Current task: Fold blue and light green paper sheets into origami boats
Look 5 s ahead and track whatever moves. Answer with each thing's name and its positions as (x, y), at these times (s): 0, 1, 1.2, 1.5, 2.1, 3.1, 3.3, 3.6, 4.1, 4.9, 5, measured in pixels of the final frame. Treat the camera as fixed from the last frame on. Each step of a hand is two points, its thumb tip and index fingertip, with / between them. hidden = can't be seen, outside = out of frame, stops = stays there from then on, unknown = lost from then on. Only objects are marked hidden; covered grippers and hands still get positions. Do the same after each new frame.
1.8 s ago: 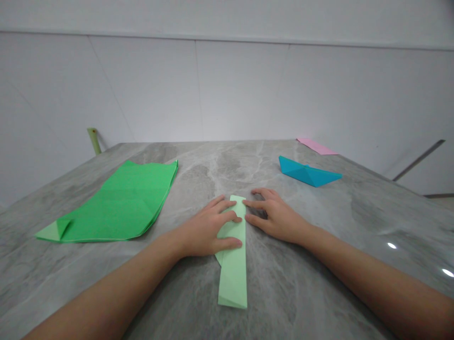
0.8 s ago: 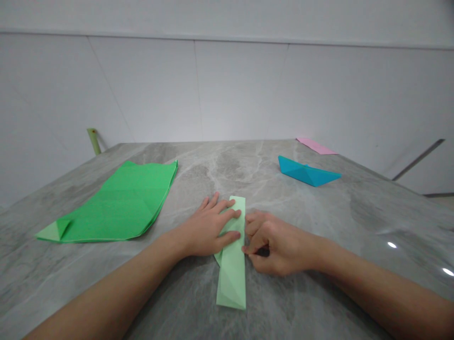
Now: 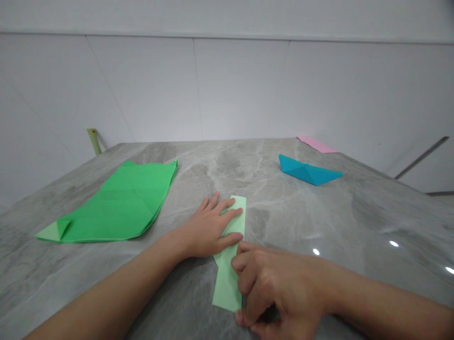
light green folded paper: (231, 250) (230, 250) (231, 250) (232, 248) (222, 219) (227, 200) (239, 199) (234, 198) (246, 199) (220, 203) (225, 206)
left hand: (241, 238)/(242, 212) (239, 243)/(238, 207) (239, 249)/(237, 208) (238, 257)/(238, 210) (221, 208)/(215, 202) (214, 199)/(221, 185) (226, 208)/(231, 197) (230, 209)/(226, 218) (228, 211)/(227, 226) (225, 201)/(226, 181) (225, 202)/(227, 182)
right hand: (257, 329)/(263, 333) (249, 271)/(246, 277) (245, 235)/(256, 245) (246, 205)/(250, 216) (241, 230)/(231, 227) (245, 207)/(249, 178) (238, 222)/(240, 184) (239, 222)/(229, 193) (246, 209)/(236, 207) (245, 216)/(230, 184) (246, 212)/(234, 182)

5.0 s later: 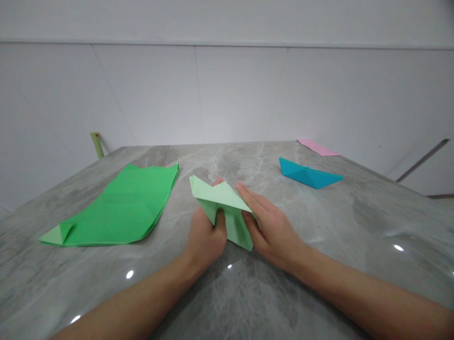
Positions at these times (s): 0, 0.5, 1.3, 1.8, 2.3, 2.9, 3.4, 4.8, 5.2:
light green folded paper: (226, 209) (243, 229) (242, 240) (241, 247) (243, 241) (248, 219) (252, 227) (241, 226) (247, 233)
left hand: (226, 205)/(228, 186) (225, 220)/(242, 201) (238, 211)/(238, 221) (239, 212)/(240, 226) (232, 215)/(245, 202) (233, 209)/(244, 200) (238, 213)/(236, 219) (234, 211)/(233, 213) (240, 218)/(241, 221)
right hand: (247, 215)/(235, 185) (250, 209)/(238, 193) (251, 215)/(233, 208) (247, 240)/(242, 239) (254, 210)/(251, 216) (257, 192)/(257, 207) (253, 199)/(256, 205) (249, 212)/(246, 217) (246, 218)/(249, 224)

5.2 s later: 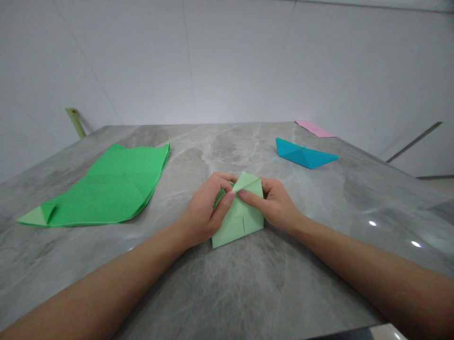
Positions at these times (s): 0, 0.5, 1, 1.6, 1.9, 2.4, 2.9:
light green folded paper: (239, 210) (242, 211) (237, 206) (228, 192) (233, 191) (230, 193) (234, 200)
left hand: (232, 195)/(233, 198) (233, 198)/(238, 199) (229, 191)/(225, 165) (214, 171)/(226, 174) (228, 200)/(235, 181) (230, 202)/(229, 183) (233, 204)/(234, 184)
right hand: (238, 195)/(242, 202) (245, 180)/(249, 196) (243, 181)/(242, 186) (238, 179)/(233, 179) (241, 183)/(239, 174) (231, 196)/(228, 178) (232, 194)/(230, 176)

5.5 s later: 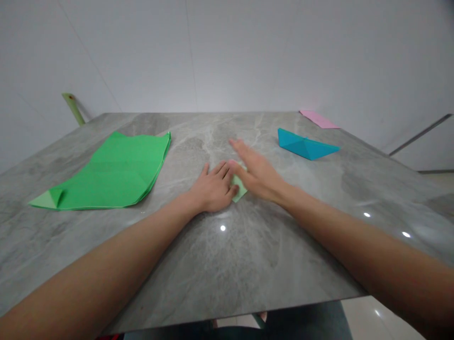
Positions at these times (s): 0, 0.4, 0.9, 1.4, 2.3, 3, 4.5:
left hand: (237, 185)/(238, 166) (237, 182)/(238, 162) (240, 196)/(229, 170) (242, 196)/(232, 168) (245, 198)/(239, 169) (244, 204)/(252, 184) (231, 197)/(237, 177)
right hand: (224, 172)/(221, 157) (226, 176)/(227, 160) (229, 179)/(226, 163) (232, 178)/(229, 163) (236, 189)/(250, 149) (246, 165)/(243, 163) (250, 172)/(255, 177)

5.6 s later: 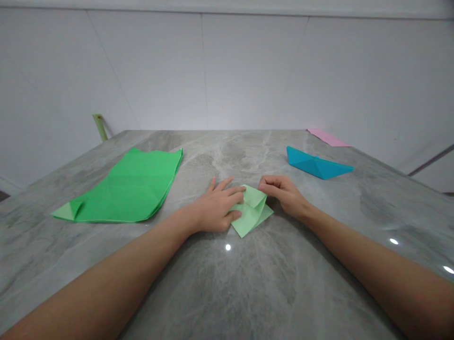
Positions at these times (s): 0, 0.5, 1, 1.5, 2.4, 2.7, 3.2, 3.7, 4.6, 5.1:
light green folded paper: (249, 210) (246, 206) (255, 180) (246, 188) (246, 196) (246, 197) (250, 194) (251, 195) (252, 203) (250, 211)
left hand: (238, 215)/(244, 205) (235, 200)/(236, 199) (244, 190)/(229, 162) (248, 201)/(242, 181) (244, 190)/(238, 186) (243, 191)/(243, 178) (240, 184)/(241, 189) (240, 183)/(240, 194) (243, 192)/(246, 196) (245, 196)/(236, 209)
right hand: (261, 190)/(266, 196) (254, 211)/(245, 211) (256, 182)/(252, 184) (247, 195)/(240, 190) (249, 190)/(250, 195) (252, 185)/(249, 189) (254, 183)/(253, 186) (255, 182)/(253, 185) (250, 190)/(252, 192) (248, 191)/(251, 186)

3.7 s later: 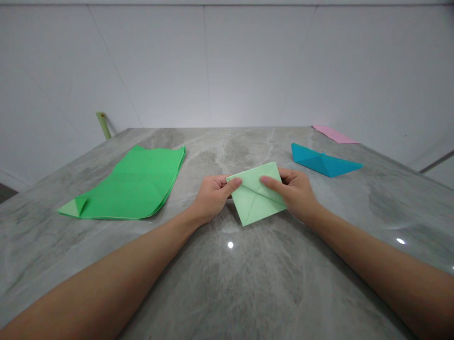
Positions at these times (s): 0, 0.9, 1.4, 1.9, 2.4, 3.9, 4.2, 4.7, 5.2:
light green folded paper: (257, 193) (257, 201) (256, 209) (250, 197) (256, 185) (250, 195) stops
left hand: (245, 180)/(245, 191) (248, 189)/(251, 194) (250, 193)/(240, 207) (243, 181)/(240, 191) (248, 186)/(247, 189) (241, 178)/(240, 191) (241, 177)/(243, 187) (244, 178)/(245, 184) (244, 182)/(246, 188)
right hand: (260, 179)/(259, 182) (255, 187)/(257, 189) (253, 188)/(256, 183) (252, 186)/(254, 189) (252, 189)/(252, 182) (261, 180)/(258, 178) (264, 176)/(258, 169) (259, 180)/(256, 173) (261, 177)/(255, 172)

